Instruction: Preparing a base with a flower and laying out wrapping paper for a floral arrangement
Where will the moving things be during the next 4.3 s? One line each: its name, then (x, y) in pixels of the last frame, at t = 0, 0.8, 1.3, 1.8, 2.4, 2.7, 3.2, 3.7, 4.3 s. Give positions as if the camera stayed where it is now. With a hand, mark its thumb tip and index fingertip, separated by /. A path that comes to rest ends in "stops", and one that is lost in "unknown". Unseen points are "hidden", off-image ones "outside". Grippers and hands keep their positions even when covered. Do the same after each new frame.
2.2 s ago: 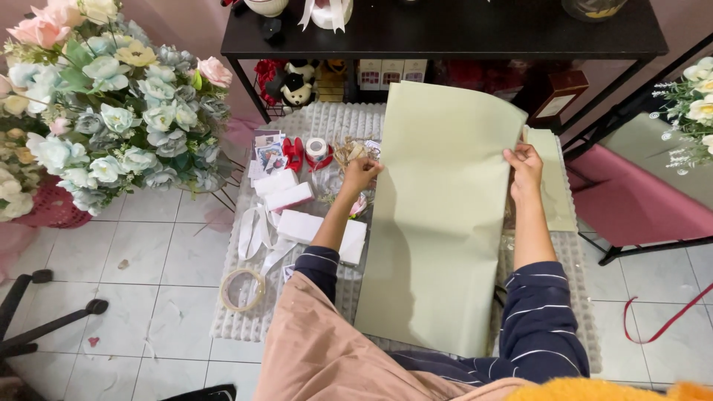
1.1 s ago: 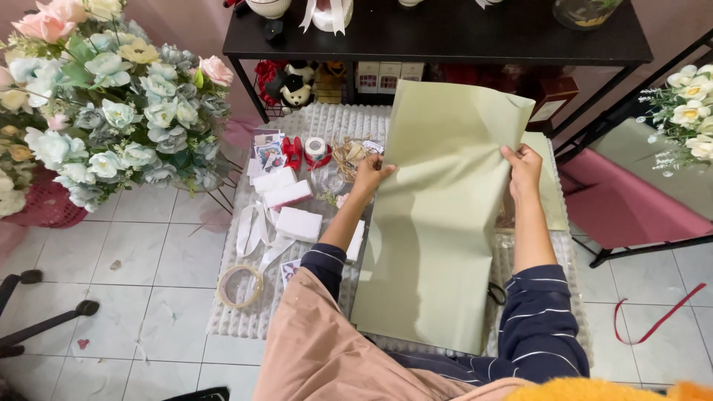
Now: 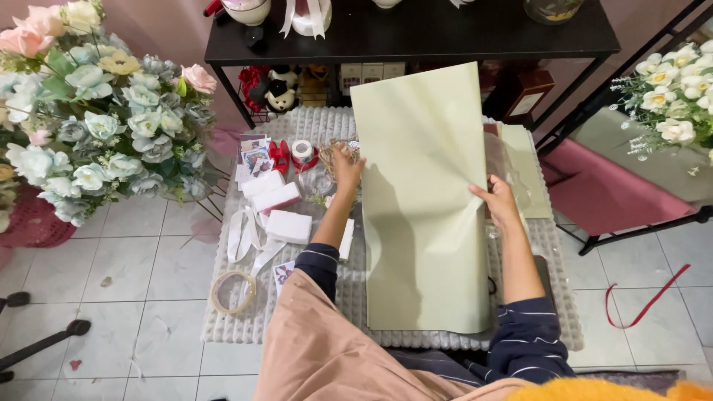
pale green wrapping paper sheet: (423, 200) (419, 202) (427, 198) (425, 231) (428, 228) (426, 232) (432, 223) (421, 226) (422, 220)
left hand: (367, 159)/(342, 142) (439, 66)/(429, 64) (422, 48)/(404, 15) (362, 160)/(350, 156) (376, 167)/(367, 165) (378, 157)/(372, 154) (372, 123)/(364, 105) (381, 157)/(376, 145) (384, 154)/(376, 150)
right hand: (467, 186)/(474, 180) (462, 206)/(463, 200) (484, 242)/(485, 240) (472, 251)/(477, 253) (475, 256)/(478, 254) (477, 257)/(482, 256) (499, 277)/(514, 255) (460, 286)/(466, 276) (477, 233)/(486, 224)

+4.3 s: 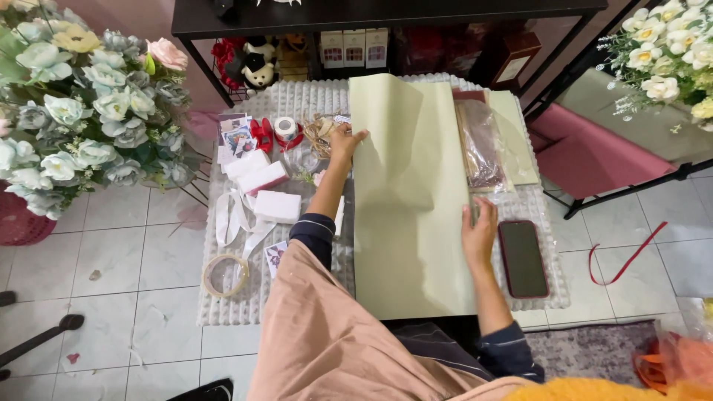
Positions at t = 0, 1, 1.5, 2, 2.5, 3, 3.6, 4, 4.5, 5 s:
pale green wrapping paper sheet: (410, 196) (417, 196) (421, 199) (432, 185) (442, 177) (434, 192) (433, 192) (433, 193) (430, 187) (414, 180)
left hand: (368, 131)/(360, 127) (364, 124)/(360, 124) (367, 128)/(364, 120) (362, 123)/(348, 111) (379, 219)/(372, 217) (380, 225)/(380, 225) (377, 184)/(364, 175) (377, 185)/(375, 183) (372, 181)/(372, 180) (361, 170)/(361, 170)
right hand: (465, 206)/(474, 197) (480, 190)/(477, 191) (470, 195)/(476, 190) (479, 189)/(484, 185) (485, 189)/(490, 184) (478, 193)/(485, 187) (479, 192)/(484, 188) (480, 194)/(484, 189) (478, 189)/(484, 183) (463, 241)/(465, 226)

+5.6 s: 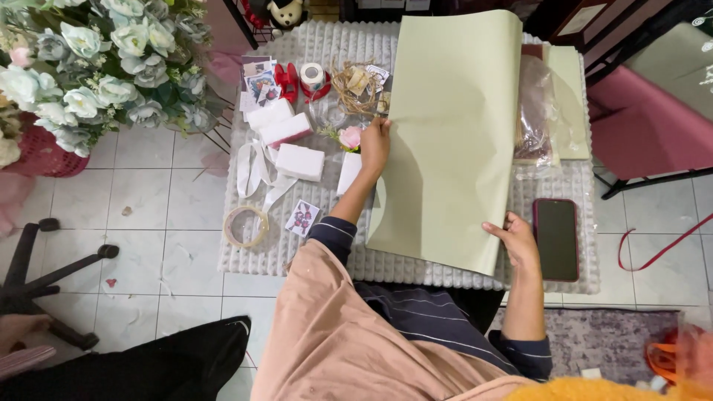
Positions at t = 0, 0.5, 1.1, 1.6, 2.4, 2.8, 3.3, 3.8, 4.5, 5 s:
pale green wrapping paper sheet: (450, 143) (450, 141) (445, 138) (441, 127) stops
left hand: (389, 120)/(388, 123) (392, 125)/(378, 112) (374, 221)/(372, 218) (378, 210)/(374, 209) (379, 230)/(375, 212) (377, 225)/(374, 217) (379, 226)/(378, 218) (375, 225)/(377, 212) stops
right hand: (481, 225)/(490, 214) (480, 223)/(491, 216) (480, 221)/(490, 211) (487, 221)/(499, 203) (484, 233)/(502, 211) stops

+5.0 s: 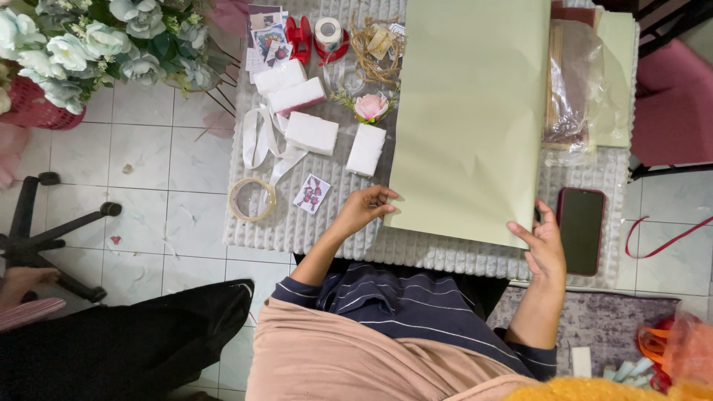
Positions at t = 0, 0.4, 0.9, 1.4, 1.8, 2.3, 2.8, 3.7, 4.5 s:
pale green wrapping paper sheet: (470, 111) (469, 112) (463, 108) (459, 107) (459, 107) (459, 106) (459, 104) (463, 138) (477, 128)
left hand: (393, 209)/(395, 194) (387, 204)/(387, 191) (385, 204)/(385, 191) (382, 205)/(383, 192) (399, 216)/(399, 214) (496, 231)/(499, 239) (497, 235)/(496, 235) (401, 30)/(398, 25) outside
right hand: (513, 224)/(534, 200) (516, 240)/(536, 207) (511, 240)/(533, 205) (508, 239)/(529, 207) (507, 235)/(528, 204) (504, 237)/(525, 205) (501, 235)/(523, 206) (513, 267)/(528, 238) (516, 266)/(530, 238)

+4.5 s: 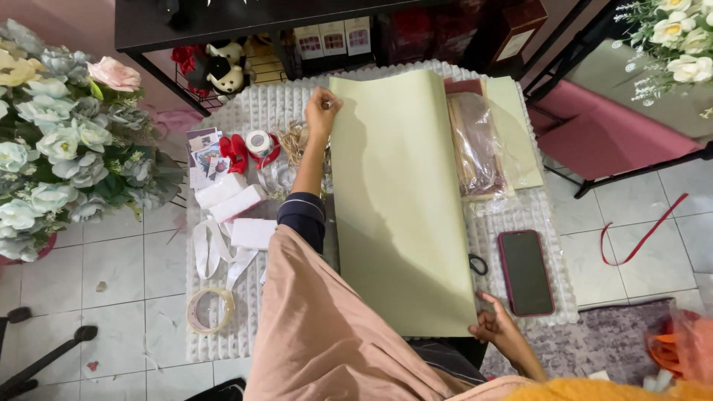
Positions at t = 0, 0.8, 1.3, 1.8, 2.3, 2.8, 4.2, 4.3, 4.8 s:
pale green wrapping paper sheet: (399, 203) (395, 201) (396, 201) (395, 201) (394, 203) (399, 203) (440, 221) (442, 218) (446, 214)
left hand: (342, 100)/(333, 99) (330, 98)/(327, 94) (329, 98)/(327, 94) (327, 98)/(325, 95) (322, 104)/(320, 100) (338, 98)/(336, 92) (395, 115)/(407, 108) (395, 108)/(403, 102) (391, 108)/(399, 102)
right hand: (469, 326)/(479, 292) (470, 324)/(480, 290) (470, 322)/(480, 289) (471, 321)/(481, 288) (470, 324)/(479, 289) (466, 332)/(485, 293) (488, 357)/(508, 321) stops

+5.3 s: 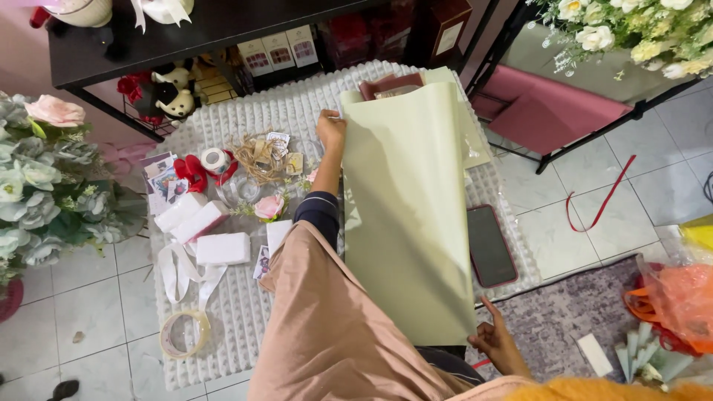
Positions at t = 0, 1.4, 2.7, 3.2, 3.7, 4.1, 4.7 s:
left hand: (335, 126)/(338, 116) (377, 125)/(380, 122) (414, 137)/(396, 113) (405, 132)/(394, 115) (404, 131)/(390, 114) stops
right hand: (468, 337)/(483, 296) (469, 334)/(484, 294) (465, 331)/(481, 293) (459, 330)/(476, 293) (468, 348)/(477, 303) (447, 159)/(472, 131) (436, 121)/(442, 117)

